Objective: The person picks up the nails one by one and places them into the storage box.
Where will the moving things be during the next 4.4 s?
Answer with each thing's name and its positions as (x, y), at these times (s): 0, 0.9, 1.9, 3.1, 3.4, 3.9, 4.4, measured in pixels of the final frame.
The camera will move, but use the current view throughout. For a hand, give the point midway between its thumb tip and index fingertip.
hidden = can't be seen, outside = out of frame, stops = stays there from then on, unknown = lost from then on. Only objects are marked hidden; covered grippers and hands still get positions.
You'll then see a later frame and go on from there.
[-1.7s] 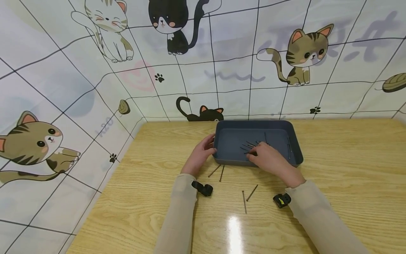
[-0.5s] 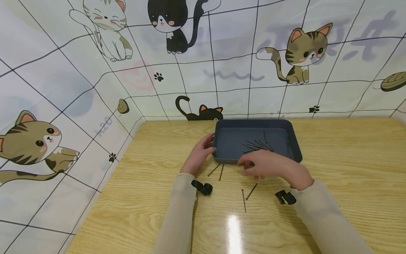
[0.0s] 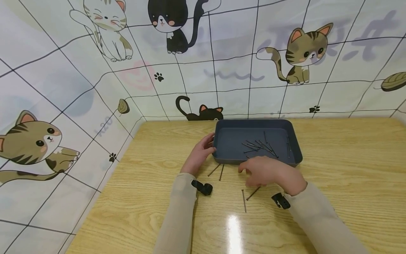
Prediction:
dark metal nail: (244, 200) (244, 200) (236, 199) (246, 140) (246, 145) (245, 148) (244, 150)
right hand: (244, 180) (247, 184) (247, 194) (252, 140) (252, 146) (250, 153) (250, 156)

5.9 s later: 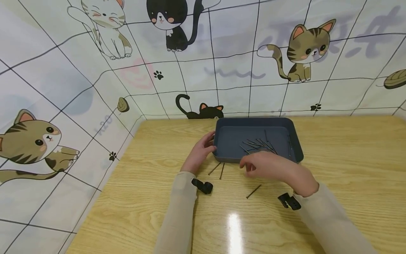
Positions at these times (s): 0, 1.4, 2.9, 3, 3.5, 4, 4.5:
dark metal nail: (254, 191) (245, 190) hidden hidden (243, 142) (243, 138) (240, 138)
right hand: (245, 172) (251, 189) (242, 152) (243, 149) (245, 142) (244, 134) (241, 135)

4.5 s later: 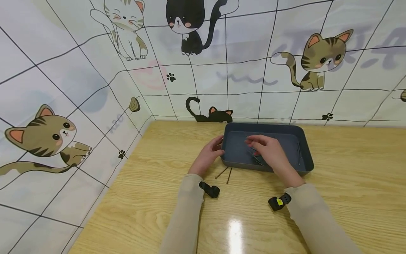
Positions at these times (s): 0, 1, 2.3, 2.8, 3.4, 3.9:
dark metal nail: (250, 143) (246, 147) hidden (247, 152) stops
dark metal nail: (229, 176) (229, 176) (229, 176) (229, 176) (223, 174) (219, 174)
right hand: (252, 140) (252, 147) (238, 153) (228, 170) (233, 184) (228, 175)

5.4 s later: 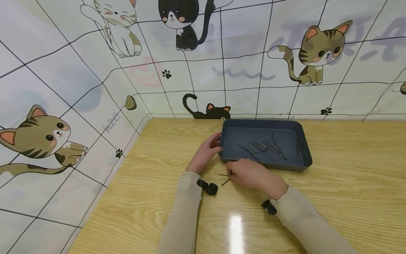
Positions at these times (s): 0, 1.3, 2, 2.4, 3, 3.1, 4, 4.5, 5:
dark metal nail: (225, 175) (258, 144) (258, 144) (259, 144) (259, 144) (259, 143) hidden hidden hidden
right hand: (232, 178) (263, 142) (264, 147) (264, 148) (265, 148) (265, 147) (232, 165) (228, 182) (231, 188)

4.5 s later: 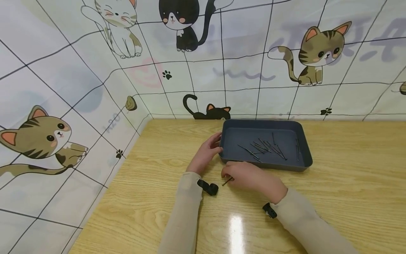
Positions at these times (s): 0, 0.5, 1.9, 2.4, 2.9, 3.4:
dark metal nail: (228, 181) (229, 185) (255, 143) (254, 145) (248, 143) hidden
right hand: (228, 182) (232, 188) (254, 141) (257, 143) (252, 149) unknown

